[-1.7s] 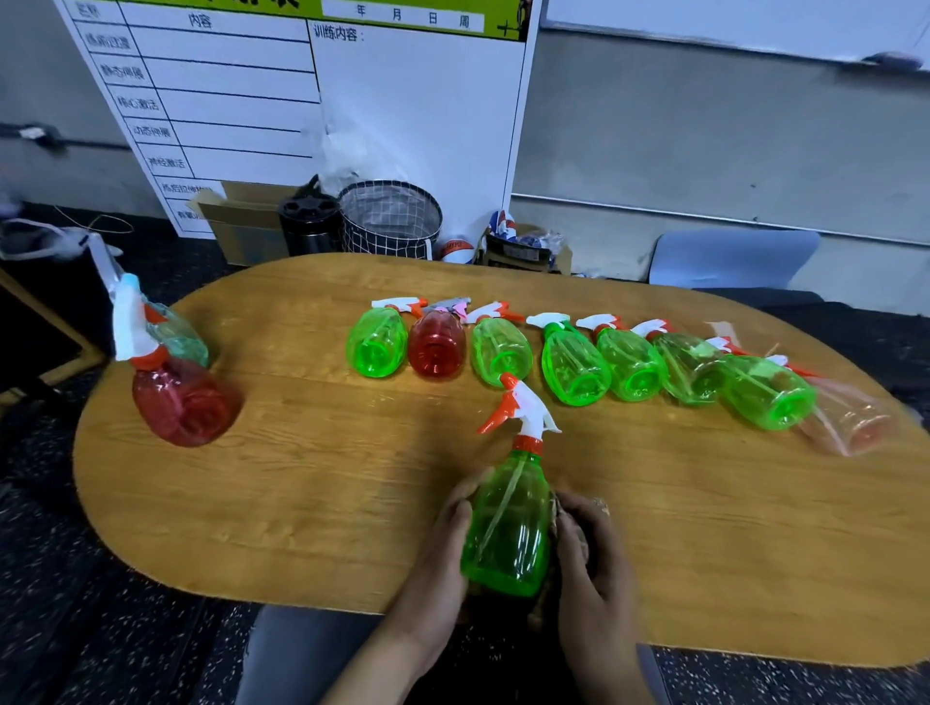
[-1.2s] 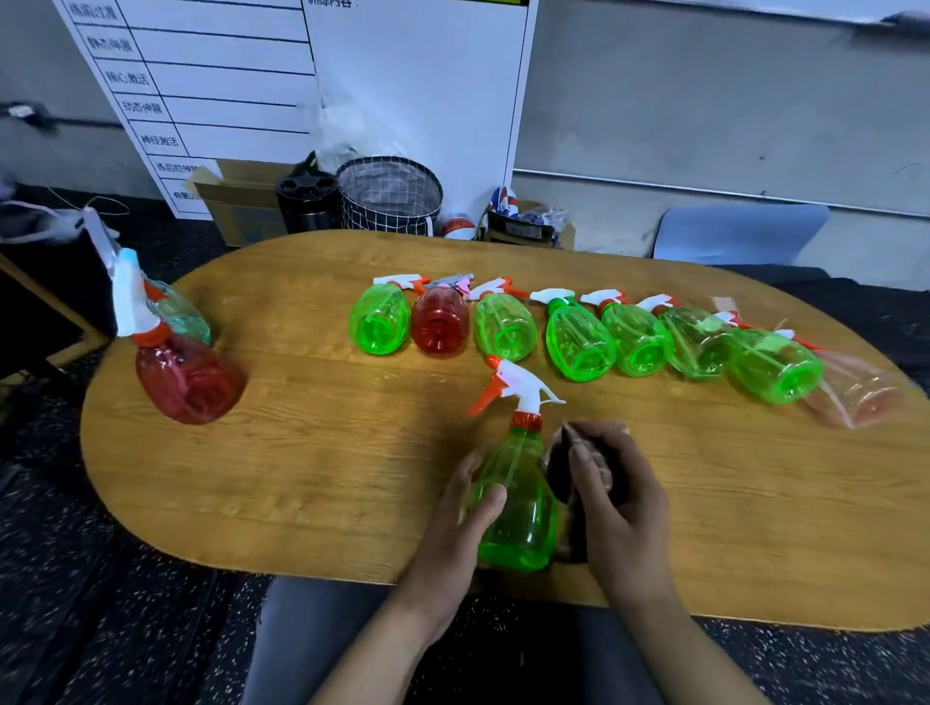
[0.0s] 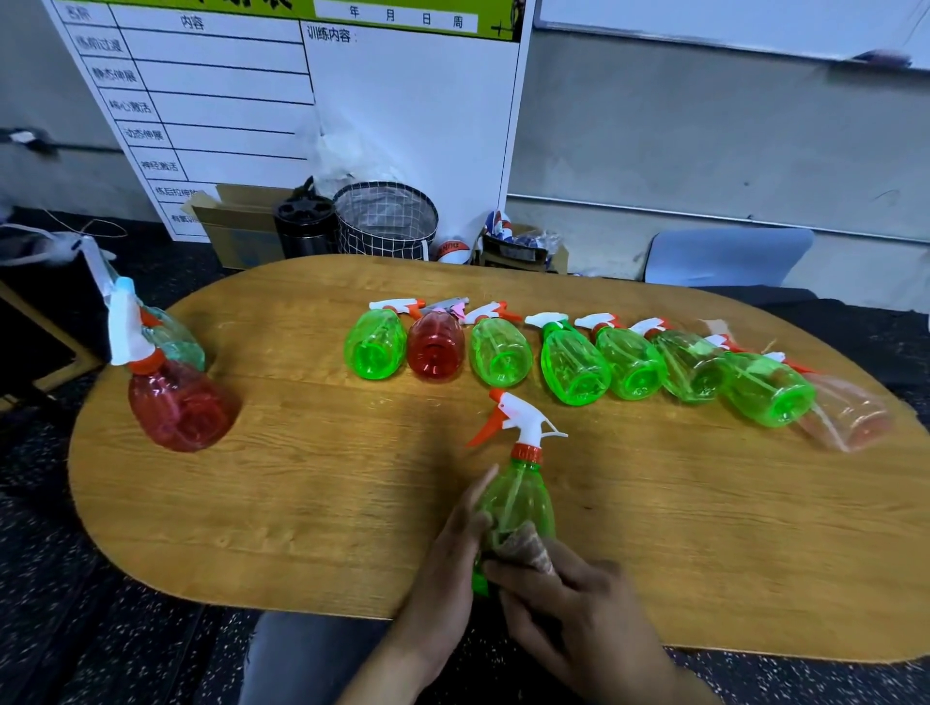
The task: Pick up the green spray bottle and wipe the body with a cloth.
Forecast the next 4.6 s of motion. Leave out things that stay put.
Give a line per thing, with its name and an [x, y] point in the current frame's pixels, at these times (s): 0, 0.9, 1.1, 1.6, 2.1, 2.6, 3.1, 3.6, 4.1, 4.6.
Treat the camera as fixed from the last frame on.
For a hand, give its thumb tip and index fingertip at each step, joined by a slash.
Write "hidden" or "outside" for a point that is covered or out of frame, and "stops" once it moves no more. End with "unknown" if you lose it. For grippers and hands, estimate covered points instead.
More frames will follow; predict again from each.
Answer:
green spray bottle: [516, 504] [510, 514] [517, 523] [524, 525] [521, 537] [526, 528] [528, 528] [531, 530] [530, 530] [523, 526]
brown patterned cloth: [523, 549] [576, 467] [546, 449] [559, 417] [514, 431] [531, 419] [578, 423] [559, 408] [608, 469] [589, 485]
left hand: [493, 509]/[501, 467] [526, 529]/[500, 467] [548, 561]/[506, 473] [559, 575]/[516, 481] [567, 572]/[515, 479] [564, 575]/[520, 483] [565, 574]/[523, 480] [573, 582]/[522, 481] [569, 584]/[523, 480] [557, 574]/[516, 481]
right hand: [508, 585]/[489, 561] [563, 463]/[573, 426] [532, 452]/[527, 421] [541, 417]/[540, 403] [502, 455]/[491, 441] [515, 428]/[511, 410] [554, 432]/[552, 416] [535, 392]/[536, 374] [570, 411]/[574, 419] [556, 424]/[561, 433]

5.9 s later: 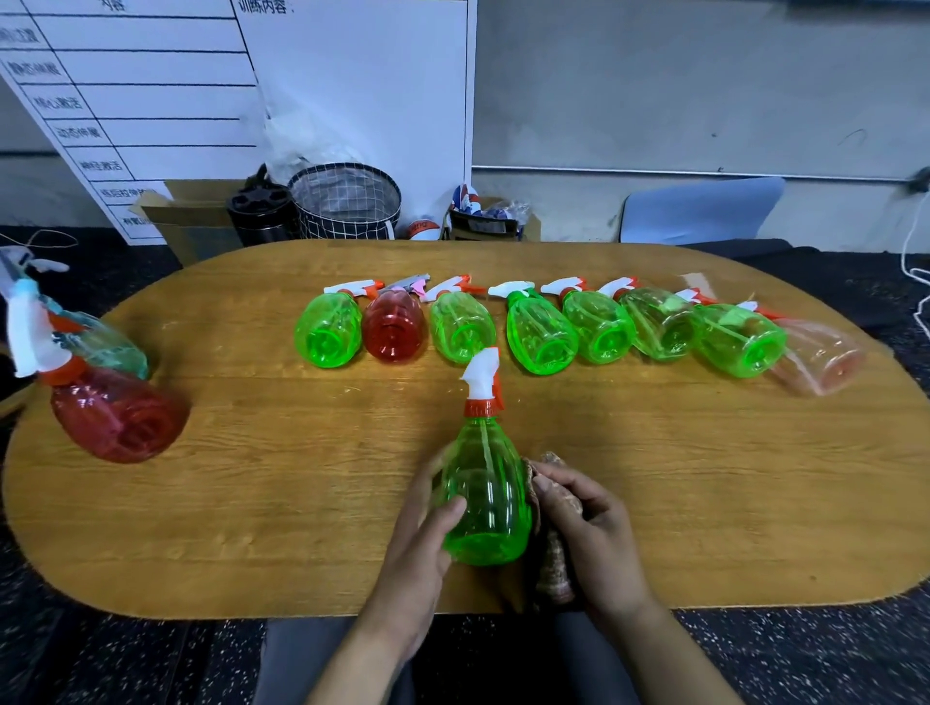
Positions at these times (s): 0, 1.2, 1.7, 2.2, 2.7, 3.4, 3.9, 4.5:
brown patterned cloth: [552, 535] [546, 536] [566, 398] [525, 382] [506, 401] [543, 386] [578, 402] [585, 435]
left hand: [489, 509]/[464, 448] [509, 513]/[453, 437] [523, 525]/[456, 435] [525, 530]/[465, 438] stops
right hand: [537, 484]/[525, 464] [535, 497]/[526, 475] [551, 385]/[554, 357] [492, 387]/[494, 368] [476, 410]/[473, 392] [522, 375]/[523, 360] [571, 351]/[573, 339] [571, 419]/[581, 404]

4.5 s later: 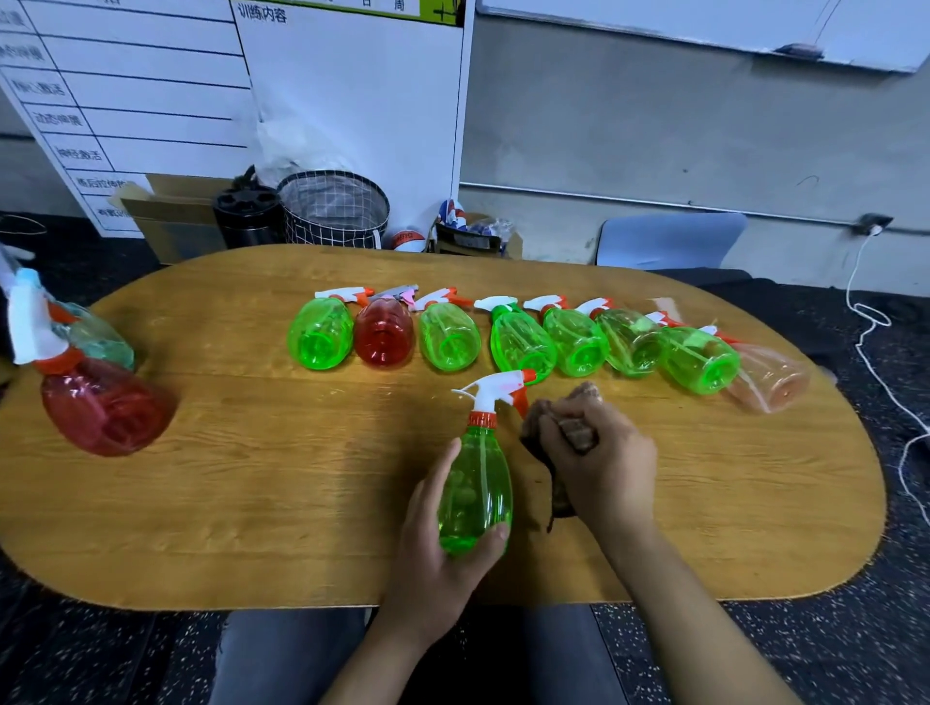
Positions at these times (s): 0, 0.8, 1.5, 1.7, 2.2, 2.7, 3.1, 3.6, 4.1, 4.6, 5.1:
green spray bottle: [477, 480] [477, 483] [494, 494] [487, 496] [470, 487] [464, 453] [461, 455] [447, 453] [449, 442] [439, 436] [433, 438]
brown patterned cloth: [559, 440] [558, 414] [534, 390] [504, 384] [519, 427] [530, 487] [541, 496] [511, 427] [537, 425] [516, 448] [502, 453]
left hand: [507, 528]/[458, 440] [507, 538]/[457, 446] [533, 548]/[484, 452] [529, 551]/[473, 450] [509, 535]/[452, 447] [504, 539]/[433, 389] [487, 512]/[449, 397] [493, 513]/[463, 384] [488, 498]/[441, 380] [479, 493]/[428, 373] [470, 495]/[424, 378]
right hand: [548, 425]/[557, 412] [544, 377]/[548, 366] [510, 378]/[510, 385] [483, 372]/[479, 378] [500, 409]/[488, 401] [515, 409]/[496, 404] [528, 415]/[510, 405] [493, 439]/[476, 412] [518, 435]/[502, 413] [491, 461]/[473, 448] [478, 471]/[460, 457]

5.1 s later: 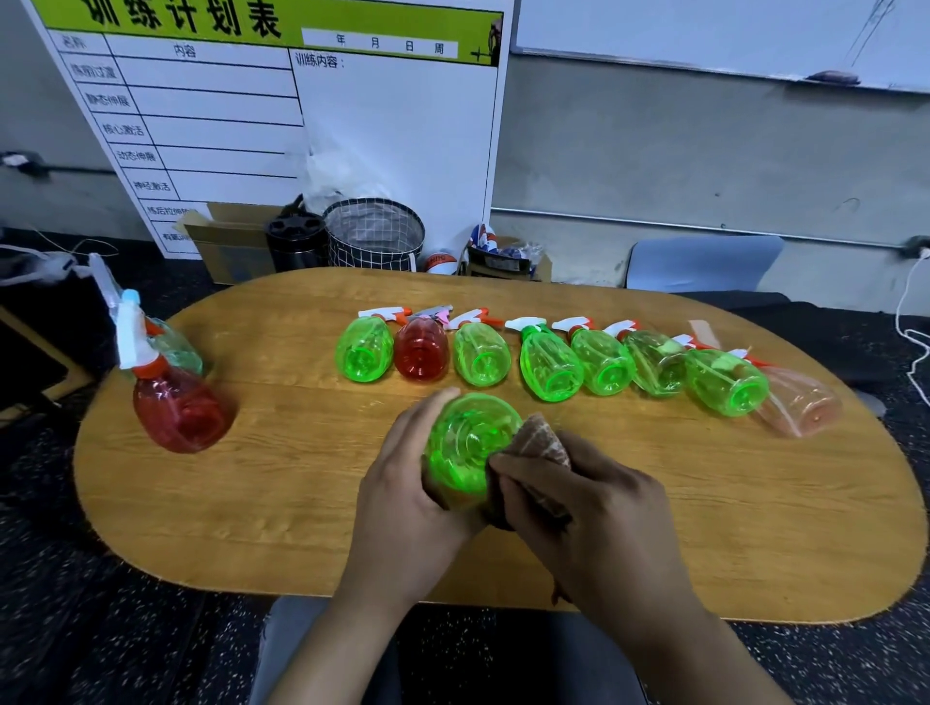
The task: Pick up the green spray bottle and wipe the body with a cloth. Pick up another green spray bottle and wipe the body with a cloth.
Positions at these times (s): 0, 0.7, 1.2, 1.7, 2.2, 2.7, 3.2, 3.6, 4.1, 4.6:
green spray bottle: [471, 443] [467, 453] [306, 442] [253, 464] [274, 370] [272, 355] stops
green spray bottle: [365, 347] [365, 347] [365, 347] [365, 347] [365, 347] [365, 347] [372, 341] [346, 358] [470, 436] [494, 471]
brown patterned cloth: [533, 458] [557, 475] [390, 516] [319, 506] [337, 451] [380, 438] [471, 442] [480, 454] [507, 497] [531, 526]
left hand: [502, 497]/[463, 390] [495, 505]/[456, 402] [304, 460]/[316, 431] [283, 518]/[227, 443] [297, 407]/[240, 356] [316, 411]/[252, 376] [401, 368]/[353, 314] [370, 383]/[318, 338] [469, 473]/[447, 433] [486, 477]/[477, 447]
right hand: [511, 473]/[496, 460] [545, 427]/[537, 408] [380, 453]/[365, 447] [309, 455]/[300, 449] [334, 413]/[330, 405] [379, 399]/[373, 392] [473, 403]/[464, 392] [483, 417]/[473, 407] [527, 440]/[508, 421] [540, 473]/[527, 452]

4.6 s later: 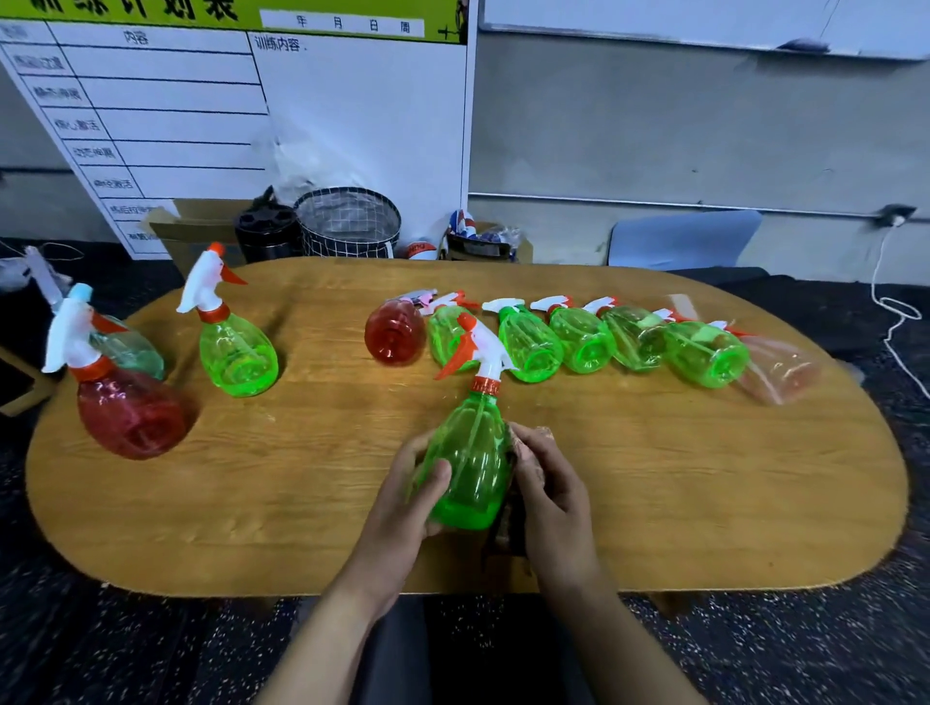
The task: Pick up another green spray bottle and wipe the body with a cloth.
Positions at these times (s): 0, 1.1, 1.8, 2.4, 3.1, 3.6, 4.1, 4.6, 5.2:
green spray bottle: [469, 454] [461, 488] [459, 484] [452, 474] [457, 473] [450, 485] [458, 487] [463, 492] [457, 482]
brown patterned cloth: [510, 509] [505, 438] [500, 423] [515, 467] [514, 444] [483, 440] [492, 425] [494, 440] [489, 455]
left hand: [459, 460]/[452, 431] [435, 479]/[448, 433] [416, 467]/[443, 432] [466, 483]/[438, 429] [446, 480]/[436, 429] [433, 479]/[439, 439] [429, 466]/[446, 431] [432, 468]/[449, 436] [436, 462]/[457, 436]
right hand: [518, 454]/[503, 433] [489, 454]/[475, 426] [478, 426]/[468, 398] [496, 471]/[506, 430] [492, 427]/[481, 427] [465, 461]/[453, 435] [475, 435]/[462, 410] [472, 458]/[460, 425] [469, 483]/[456, 447]

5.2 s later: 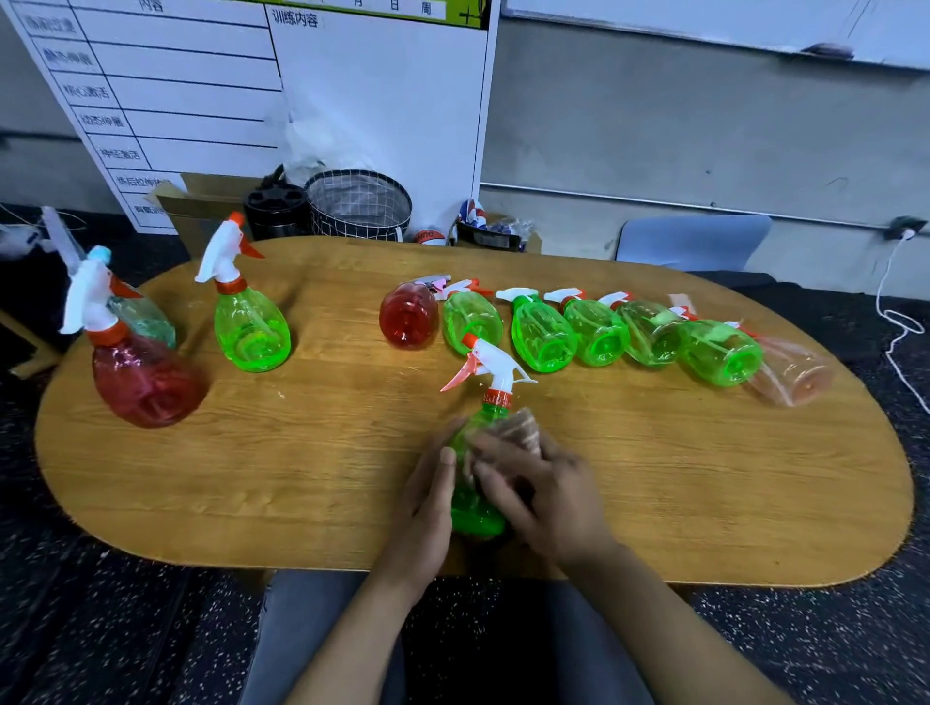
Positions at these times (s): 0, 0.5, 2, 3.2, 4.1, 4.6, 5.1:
brown patterned cloth: [507, 439] [532, 412] [521, 444] [547, 442] [514, 454] [512, 434] [501, 431]
left hand: [453, 443]/[473, 420] [478, 457]/[457, 402] [449, 445]/[465, 412] [444, 449]/[453, 408] [451, 444]/[452, 409] [455, 444]/[459, 412] [440, 446]/[453, 413]
right hand: [486, 465]/[474, 429] [530, 402]/[523, 382] [500, 457]/[486, 427] [564, 424]/[560, 434] [525, 427]/[507, 418] [507, 419]/[492, 386] [487, 445]/[497, 407]

